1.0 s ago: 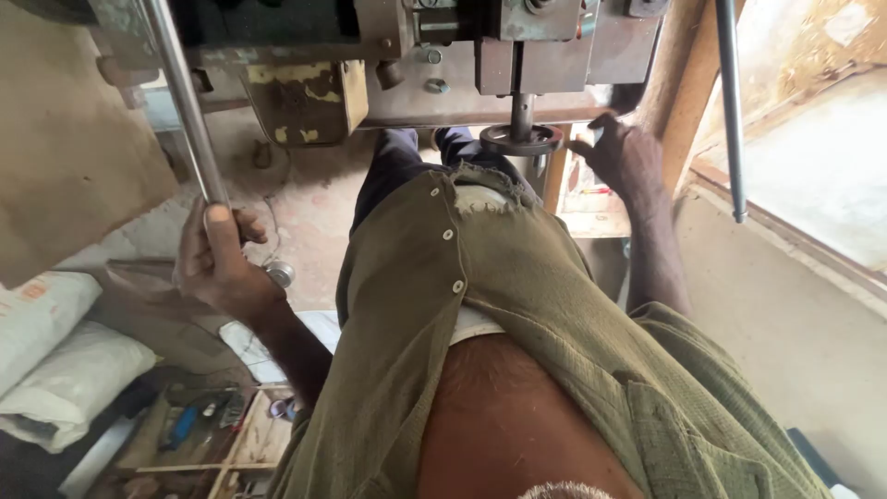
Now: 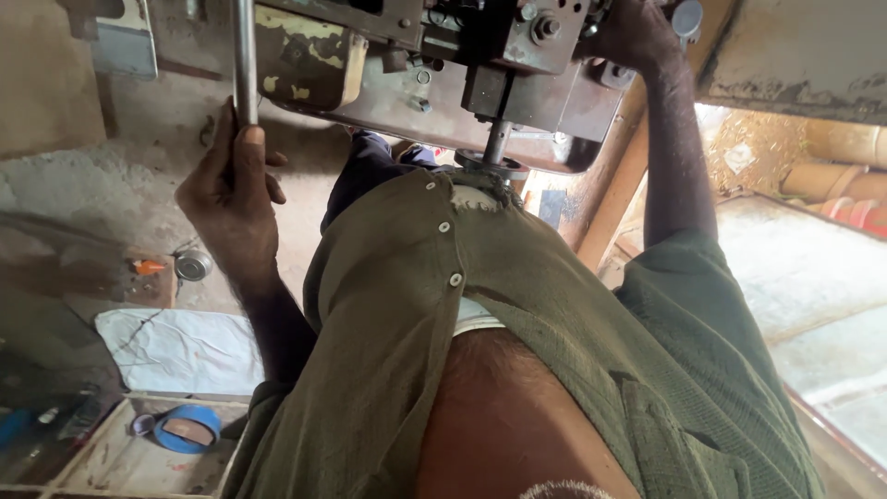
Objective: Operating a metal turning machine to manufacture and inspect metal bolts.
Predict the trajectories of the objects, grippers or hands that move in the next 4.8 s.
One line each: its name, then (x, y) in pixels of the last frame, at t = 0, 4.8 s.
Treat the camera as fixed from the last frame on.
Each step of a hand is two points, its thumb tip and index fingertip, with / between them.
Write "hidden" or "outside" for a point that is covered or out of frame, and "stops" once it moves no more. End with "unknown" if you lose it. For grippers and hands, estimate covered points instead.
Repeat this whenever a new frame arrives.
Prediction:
long shiny steel lever: (245, 62) (261, 80)
right hand: (567, 59)/(585, 3) outside

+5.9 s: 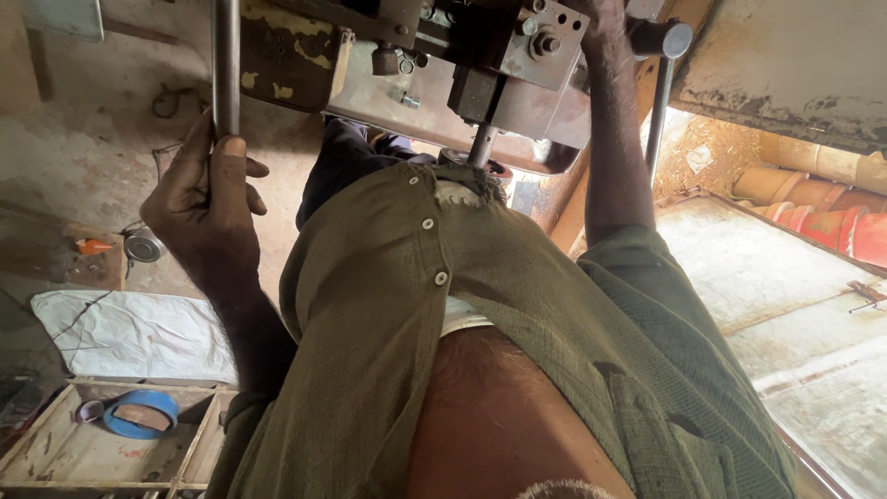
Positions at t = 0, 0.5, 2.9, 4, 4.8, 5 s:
long shiny steel lever: (226, 68) (229, 72) (226, 70) (240, 63) (239, 71) (245, 71)
left hand: (233, 140)/(217, 109) (236, 145)/(223, 114) (234, 147)/(217, 112) (245, 148)/(235, 115) (245, 152)/(236, 124) (252, 148)/(238, 121)

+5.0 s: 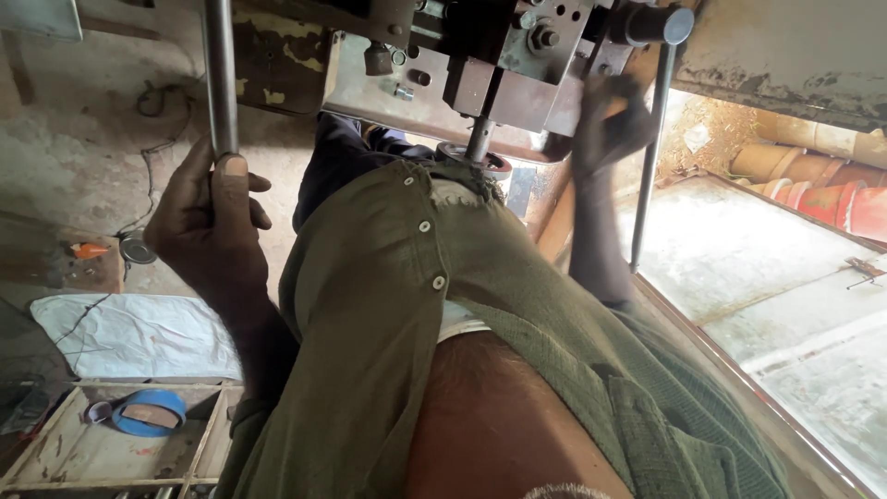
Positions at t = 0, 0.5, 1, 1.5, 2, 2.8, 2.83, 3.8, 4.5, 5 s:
long shiny steel lever: (220, 78) (230, 86) (245, 87) (285, 89) (296, 86) (332, 76) (330, 78) (159, 72) (12, 55) outside
round metal handwheel: (474, 159) (474, 159) (474, 159) (474, 159) (474, 159) (474, 159) (474, 159) (474, 203) (492, 199) (472, 169)
left hand: (233, 158)/(218, 129) (245, 155)/(228, 128) (276, 167)/(253, 135) (311, 181)/(298, 154) (328, 187)/(311, 161) (318, 227)/(330, 141) (317, 227)/(329, 143) (104, 169)/(97, 154) outside outside
right hand: (597, 75)/(601, 79) (402, 87)/(420, 32) (419, 70)/(422, 21) (442, 13)/outside (454, 39)/(457, 20) (454, 235)/(456, 226) (455, 237)/(456, 229) (455, 172)/(453, 173) (431, 177)/(425, 160) (414, 186)/(412, 171)

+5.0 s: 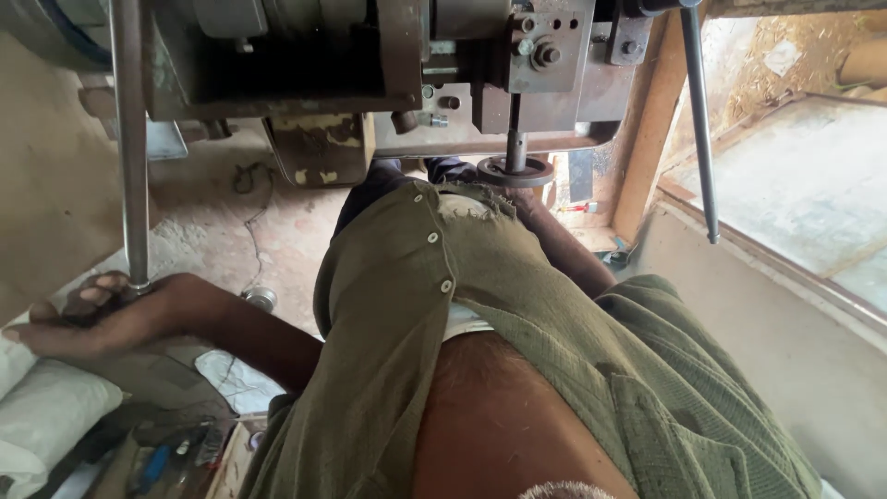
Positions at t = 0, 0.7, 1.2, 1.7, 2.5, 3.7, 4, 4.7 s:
long shiny steel lever: (132, 141) (80, 112) (79, 124) (71, 125) (71, 129) (75, 134) (82, 133) (95, 135)
round metal handwheel: (516, 171) (466, 123) (469, 139) (449, 113) (425, 77) (434, 84) (445, 94) (468, 131)
left hand: (73, 330)/(15, 313) outside (10, 295)/outside outside outside outside outside outside/(6, 297)
right hand: (482, 185)/(478, 172) (481, 193)/(476, 186) (467, 190)/(466, 197) (512, 180)/(504, 179) (527, 177)/(498, 183) (566, 163)/(527, 187) (538, 170)/(513, 191) (475, 179)/(470, 175)

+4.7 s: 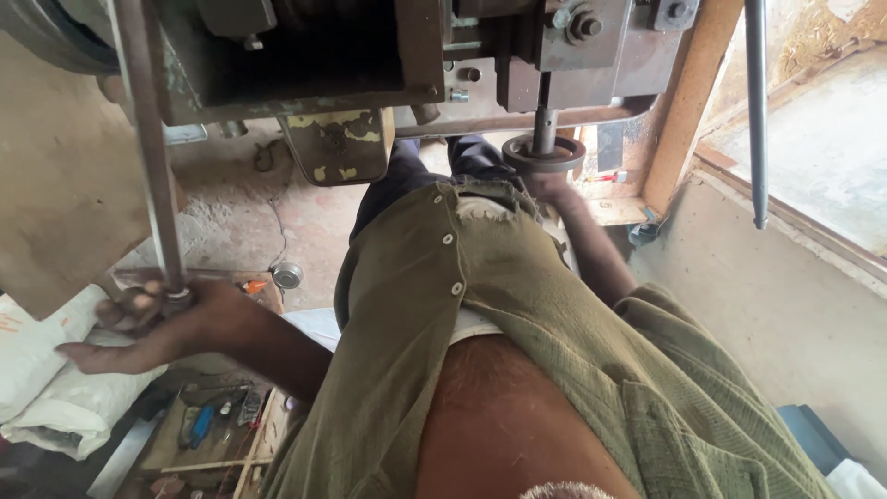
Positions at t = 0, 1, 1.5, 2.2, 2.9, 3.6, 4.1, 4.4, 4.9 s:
left hand: (78, 345)/(92, 307) (68, 340)/(82, 311) (56, 350)/(93, 306) (59, 345)/(92, 306) (140, 289)/(80, 338) (64, 349)/(53, 312) (59, 344)/(89, 309) (62, 344)/(95, 308) (72, 331)/(105, 312)
right hand: (518, 161)/(512, 156) (568, 164)/(545, 167) (618, 147)/(573, 162) (517, 165)/(512, 166) (532, 159)/(522, 151) (568, 166)/(547, 171) (617, 146)/(572, 151) (597, 146)/(564, 163) (566, 168)/(549, 177)

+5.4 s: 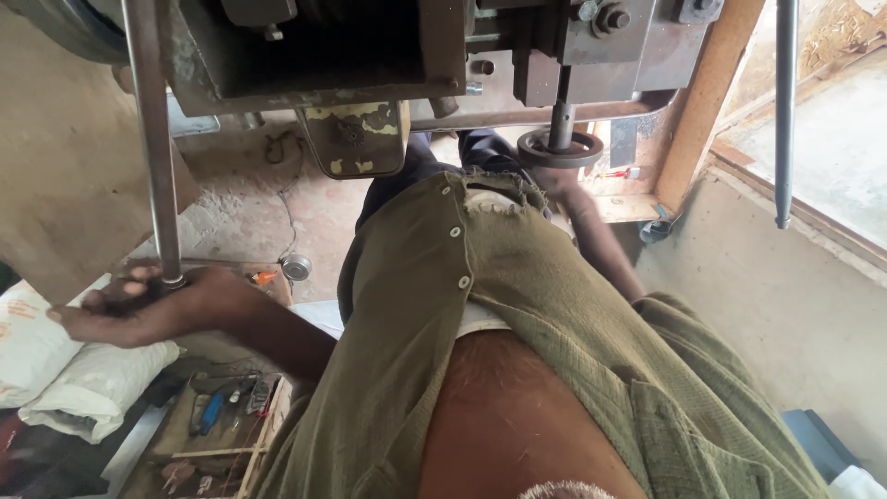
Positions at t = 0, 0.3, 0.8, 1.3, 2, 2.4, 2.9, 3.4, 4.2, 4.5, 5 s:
long shiny steel lever: (157, 141) (154, 139) (153, 140) (151, 139) (168, 140) (184, 138) (163, 132) (161, 136) (167, 136) (164, 135) (158, 135)
left hand: (119, 279)/(56, 313) (108, 300)/(56, 302) (88, 322)/(68, 291) (120, 286)/(59, 313) (95, 327)/(66, 293) (160, 270)/(96, 317) (82, 313)/(79, 279) (127, 278)/(63, 310) (110, 305)/(48, 316) (108, 305)/(64, 297) (134, 267)/(75, 316)
right hand: (537, 158)/(526, 154) (566, 161)/(560, 157) (618, 146)/(579, 160) (630, 145)/(583, 156) (571, 164)/(563, 171) (544, 159)/(535, 148) (537, 161)/(537, 149) (626, 141)/(585, 138) (530, 156)/(536, 145) (582, 160)/(568, 157) (543, 154)/(537, 148)

